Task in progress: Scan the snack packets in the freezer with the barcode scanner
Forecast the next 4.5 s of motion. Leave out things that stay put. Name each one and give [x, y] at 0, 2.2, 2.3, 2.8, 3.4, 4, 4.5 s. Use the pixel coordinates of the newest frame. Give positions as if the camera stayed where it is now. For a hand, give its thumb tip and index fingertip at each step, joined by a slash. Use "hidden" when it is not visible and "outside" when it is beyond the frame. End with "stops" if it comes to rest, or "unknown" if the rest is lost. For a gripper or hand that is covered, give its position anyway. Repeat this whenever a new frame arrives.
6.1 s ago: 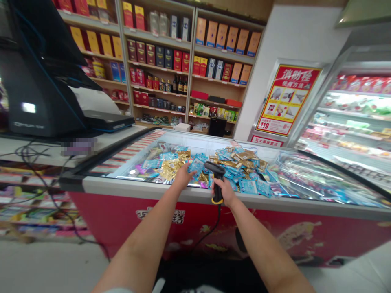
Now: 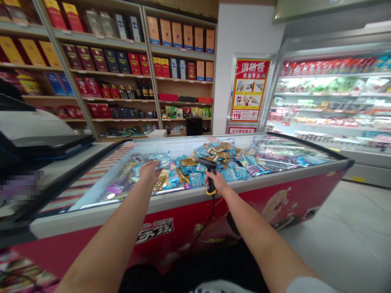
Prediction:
black and yellow barcode scanner: [210, 168] [209, 169] [209, 168] [209, 169] [205, 174] stops
gold snack packet: hidden hidden hidden [160, 165] [160, 171] [184, 167] [185, 169]
right hand: [207, 172]/[208, 174] [207, 175]/[208, 179] [207, 175]/[208, 180] [207, 175]/[207, 177] [202, 182]/[204, 181] stops

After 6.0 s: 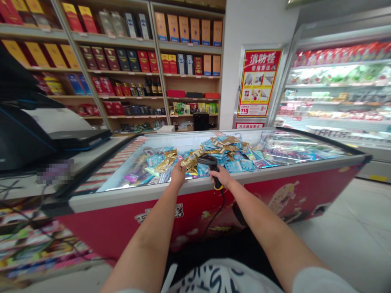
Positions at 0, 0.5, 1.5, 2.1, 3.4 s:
left hand: [184, 167]/[183, 159] [186, 159]/[182, 155] unknown

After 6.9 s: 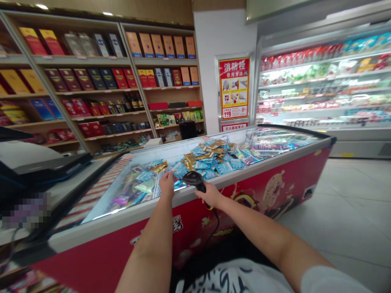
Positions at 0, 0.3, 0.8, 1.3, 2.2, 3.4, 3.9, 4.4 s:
black and yellow barcode scanner: [195, 181] [193, 181] [193, 181] [208, 164] [205, 167] [207, 168] [209, 179] [205, 169]
blue snack packet: hidden [178, 171] [177, 170] [182, 156] hidden hidden hidden hidden
right hand: [197, 192]/[197, 190] [193, 192]/[193, 189] [193, 191]/[194, 187] [205, 167]/[206, 169] [203, 171]/[203, 173] [206, 173]/[206, 175] [209, 184]/[209, 184] [203, 177]/[204, 179]

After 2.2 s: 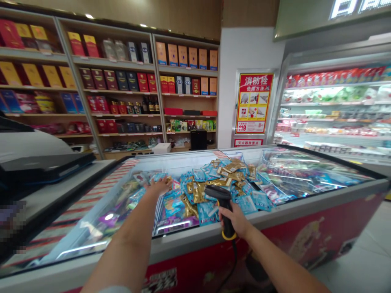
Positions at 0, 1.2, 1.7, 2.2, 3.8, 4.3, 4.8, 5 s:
black and yellow barcode scanner: [222, 201] [225, 203] [225, 217] [221, 203] [212, 215] [213, 218] [215, 210] [216, 207]
right hand: [220, 208]/[218, 208] [223, 212]/[222, 214] [224, 227]/[224, 223] [219, 216]/[219, 219] [210, 220]/[214, 222] [212, 228]/[213, 229] [215, 224]/[215, 222] [212, 215]/[214, 213]

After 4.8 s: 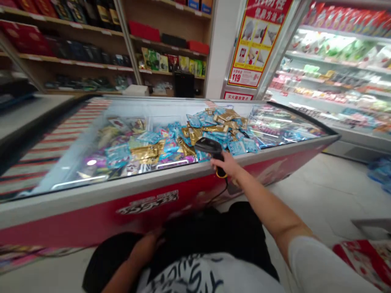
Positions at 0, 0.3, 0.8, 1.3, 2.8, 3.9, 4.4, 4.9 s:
black and yellow barcode scanner: [212, 151] [214, 147] [191, 149] [202, 144] [206, 156] [209, 164] [210, 165] [212, 161]
blue snack packet: [117, 155] [117, 155] [121, 150] [166, 135] [180, 137] [180, 141] [182, 141] [184, 132]
left hand: [163, 241]/[167, 233] [141, 212]/[145, 198] [131, 153]/[106, 150] [167, 143]/[164, 141] [187, 146]/[186, 145] [186, 145]/[184, 141] [185, 145]/[183, 140] [181, 134]/[179, 131]
right hand: [212, 161]/[211, 160] [211, 153]/[211, 153] [185, 158]/[187, 157] [196, 154]/[196, 153] [201, 166]/[201, 166] [202, 174]/[202, 173] [203, 176]/[203, 175] [206, 168]/[206, 166]

